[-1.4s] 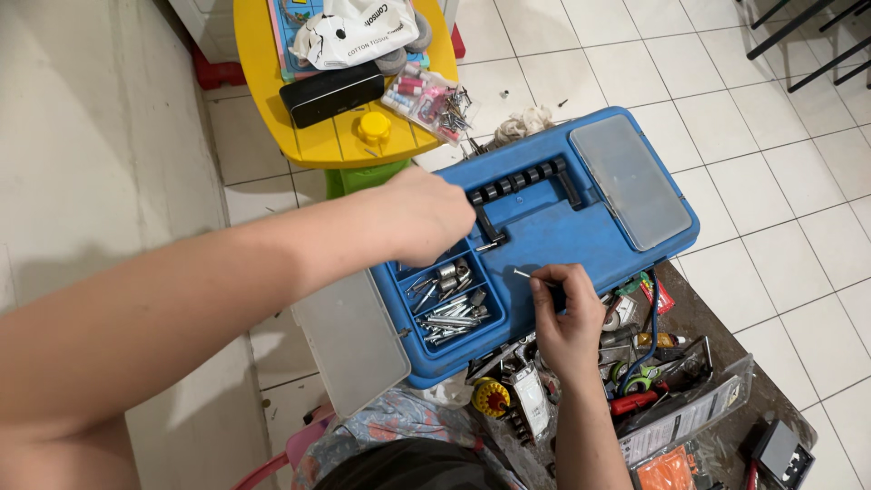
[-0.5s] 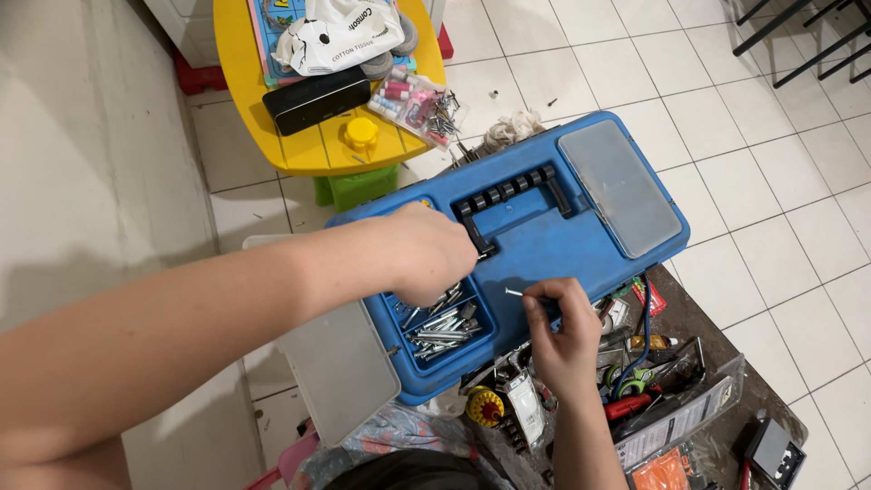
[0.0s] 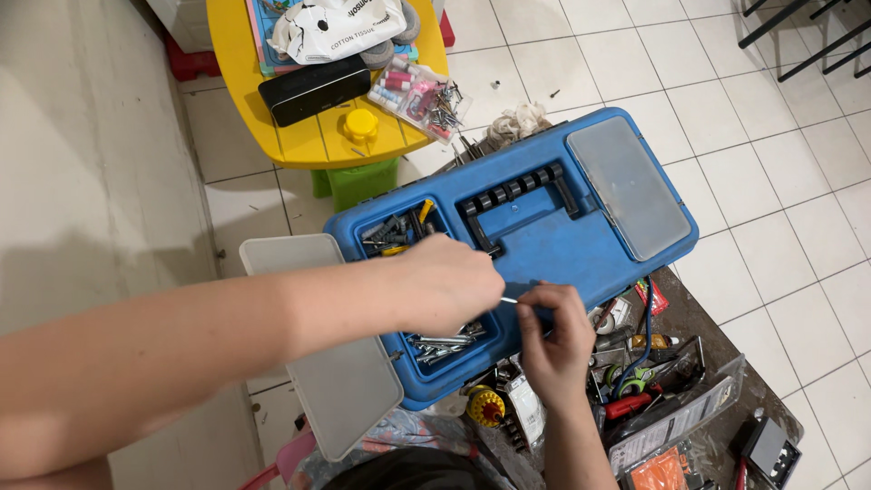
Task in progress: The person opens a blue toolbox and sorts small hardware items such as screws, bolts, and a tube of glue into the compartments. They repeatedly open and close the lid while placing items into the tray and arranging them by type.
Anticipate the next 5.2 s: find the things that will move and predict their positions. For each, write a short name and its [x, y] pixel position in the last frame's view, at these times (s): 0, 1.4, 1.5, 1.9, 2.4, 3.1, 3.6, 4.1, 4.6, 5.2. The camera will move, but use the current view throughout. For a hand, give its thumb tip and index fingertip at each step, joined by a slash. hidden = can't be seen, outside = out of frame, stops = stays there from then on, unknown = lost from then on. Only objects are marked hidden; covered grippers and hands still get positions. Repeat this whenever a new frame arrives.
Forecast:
thin silver screw: [509, 301] [471, 318] [469, 315] hidden hidden hidden hidden hidden hidden hidden
left hand: [452, 308]/[454, 310] [410, 305]/[407, 286] [409, 300]/[411, 288] [435, 316]/[435, 309] [432, 306]/[433, 293] [453, 328]/[459, 326] [476, 297]/[480, 301] [445, 273]/[450, 277] [424, 235]/[426, 238] [471, 248]/[478, 240]
right hand: [521, 303]/[529, 300] [486, 322]/[492, 315] [484, 319]/[489, 312] [455, 316]/[461, 306] [508, 331]/[498, 319] [514, 335]/[498, 321] [488, 342]/[481, 319] [481, 333]/[481, 316] [485, 291]/[492, 276] [505, 232]/[489, 219]

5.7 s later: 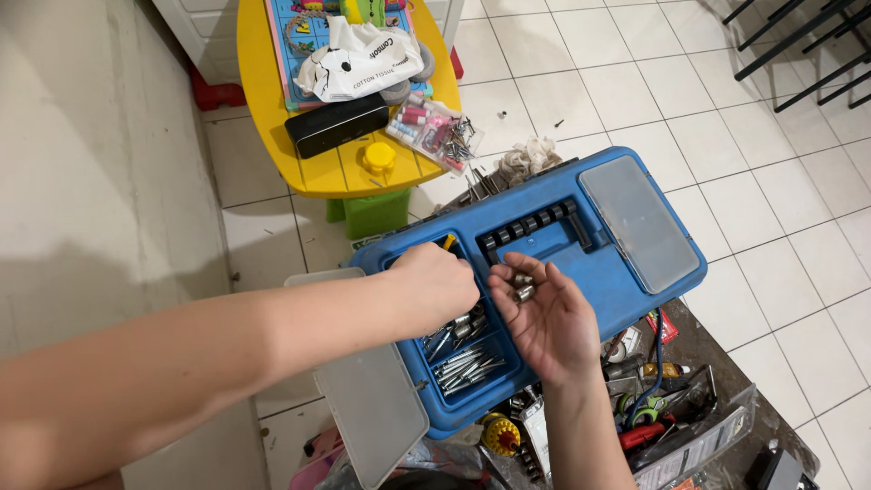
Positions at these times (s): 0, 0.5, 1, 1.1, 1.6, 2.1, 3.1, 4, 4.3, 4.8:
handful of metal sockets and screws: [523, 286] [519, 316] [515, 321] [515, 311] hidden hidden [540, 334] [562, 332] [546, 328] [493, 339]
left hand: [436, 306]/[440, 302] [443, 320]/[442, 319] [479, 301]/[484, 291] [501, 319]/[529, 293] [448, 273]/[453, 275] [458, 296]/[464, 296] [447, 290]/[446, 284] [494, 296]/[498, 288] [525, 305]/[521, 289] [413, 278]/[412, 280]
right hand: [553, 265]/[513, 258] [558, 299]/[506, 278] [555, 304]/[507, 284] [552, 295]/[512, 283] [488, 348]/[493, 338] [469, 379]/[488, 364] [544, 311]/[533, 324] [571, 302]/[559, 310] [572, 304]/[540, 285] [512, 314]/[487, 308]

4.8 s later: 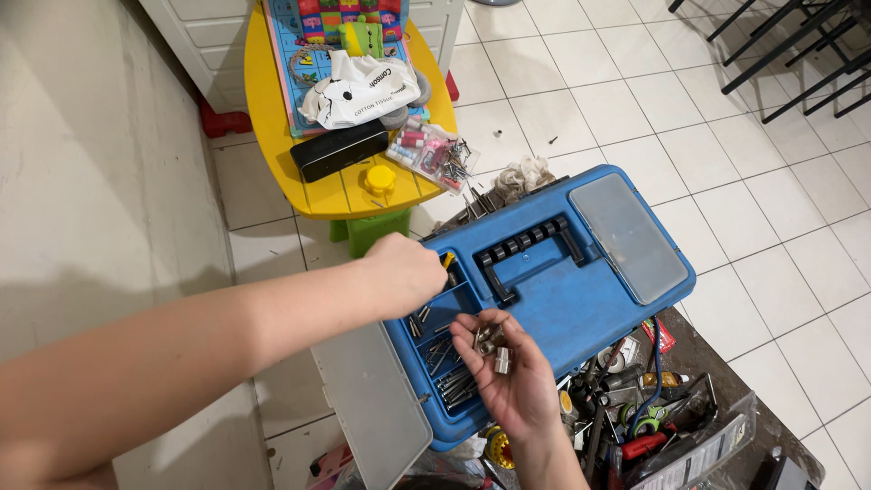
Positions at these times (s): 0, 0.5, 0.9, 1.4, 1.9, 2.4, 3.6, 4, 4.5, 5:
handful of metal sockets and screws: [493, 347] [494, 351] [502, 353] [485, 351] [491, 345] [499, 345] stops
left hand: [414, 289]/[413, 291] [419, 288]/[418, 289] [404, 284]/[410, 284] [454, 318]/[449, 305] [415, 269]/[420, 270] [421, 278]/[418, 279] [421, 267]/[419, 267] [418, 272]/[420, 269] [423, 276]/[435, 265] [457, 294]/[460, 271]
right hand: [511, 322]/[486, 316] [511, 329]/[489, 321] [521, 330]/[498, 324] [508, 323]/[467, 307] [522, 320]/[476, 299] [531, 321]/[486, 297] [542, 321]/[499, 299] [540, 323]/[497, 301] [540, 324]/[496, 302] [534, 321]/[490, 301]

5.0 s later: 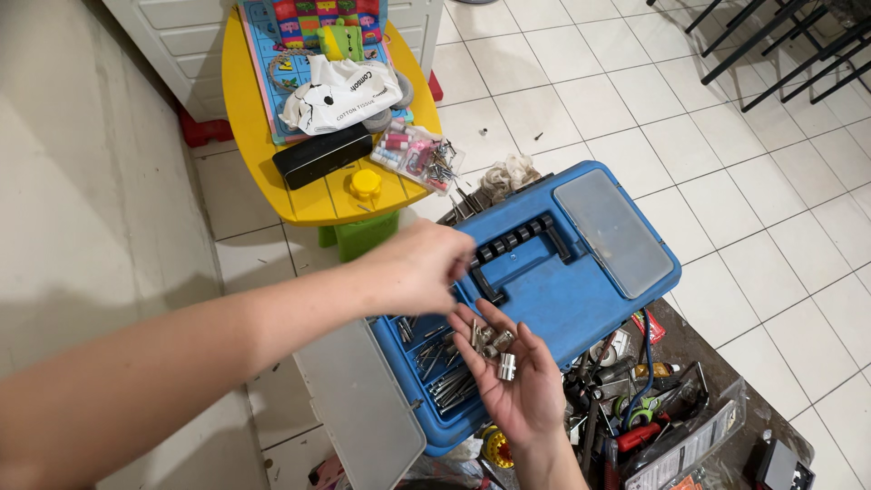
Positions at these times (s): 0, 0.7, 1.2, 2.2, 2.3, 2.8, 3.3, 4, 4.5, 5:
handful of metal sockets and screws: [495, 347] [516, 355] [527, 367] [524, 367] [523, 366] [521, 364] [528, 373] [525, 351] [522, 349] [537, 345]
left hand: [445, 301]/[447, 277] [442, 332]/[434, 329] [418, 322]/[426, 323] [435, 318]/[436, 317] [441, 308]/[441, 306] [428, 264]/[435, 264] [402, 284]/[409, 289] [405, 283]/[410, 283] [438, 279]/[439, 279] [396, 269]/[400, 271]
right hand: [524, 323]/[479, 304] [549, 330]/[504, 310] [565, 344]/[512, 317] [562, 344]/[512, 318] unknown

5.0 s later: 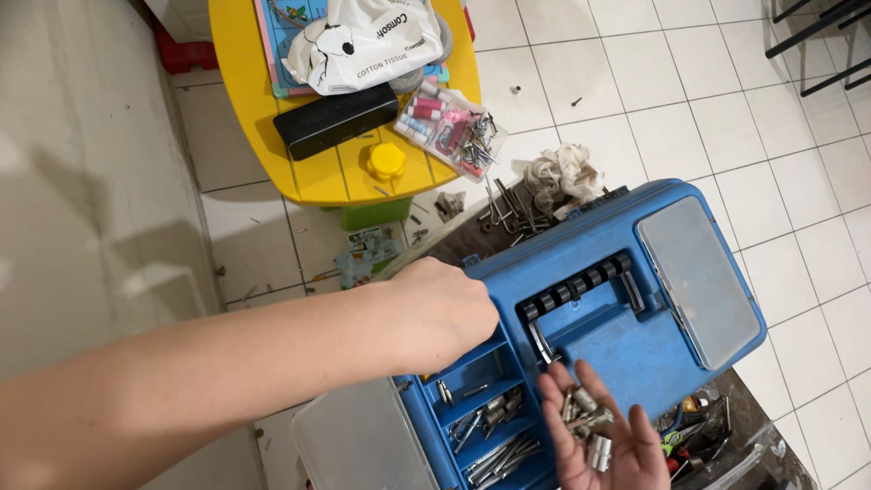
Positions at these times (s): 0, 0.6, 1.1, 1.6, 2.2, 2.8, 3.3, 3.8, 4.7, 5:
handful of metal sockets and screws: [587, 423] [605, 426] [603, 424] [594, 431] [597, 436] [597, 434] [597, 434] [596, 431] [581, 452] [587, 457]
left hand: [447, 335]/[449, 334] [487, 355]/[487, 358] [489, 384]/[486, 384] [487, 380]/[483, 380] [463, 401]/[462, 399] [482, 383]/[479, 378] [483, 394]/[480, 385] [459, 396]/[469, 391] [525, 406]/[529, 385] [467, 405]/[467, 400]
right hand: [640, 403]/[579, 367] [667, 415]/[604, 377] [665, 414]/[600, 368] [651, 425]/[592, 377] [652, 429]/[592, 378] [653, 427]/[592, 375] [653, 427]/[593, 375] [652, 425]/[593, 374] [635, 442]/[577, 392] [645, 451]/[583, 397]

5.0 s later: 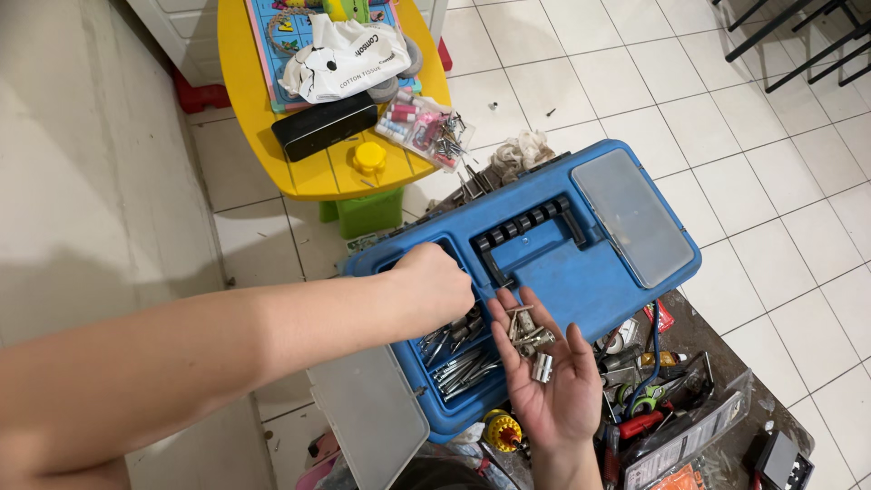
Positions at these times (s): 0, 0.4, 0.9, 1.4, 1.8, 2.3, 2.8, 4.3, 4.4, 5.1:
handful of metal sockets and screws: [531, 340] [538, 346] [520, 371] [552, 387] [549, 382] [546, 380] [534, 366] [540, 361] [540, 361] [554, 361]
left hand: [428, 314]/[430, 313] [428, 306]/[431, 305] [506, 345]/[513, 321] [461, 288]/[455, 288] [447, 282]/[449, 282] [405, 266]/[411, 251] [414, 261]/[420, 251] [515, 310]/[498, 296] [504, 310]/[492, 294] [459, 322]/[465, 328]
right hand: [576, 325]/[525, 294] [582, 333]/[532, 301] [567, 349]/[514, 330] [604, 370]/[548, 336] [599, 369]/[544, 334] [595, 362]/[540, 330] [584, 351]/[528, 319] [591, 346]/[541, 306] [593, 347]/[542, 306] [606, 348]/[556, 307]

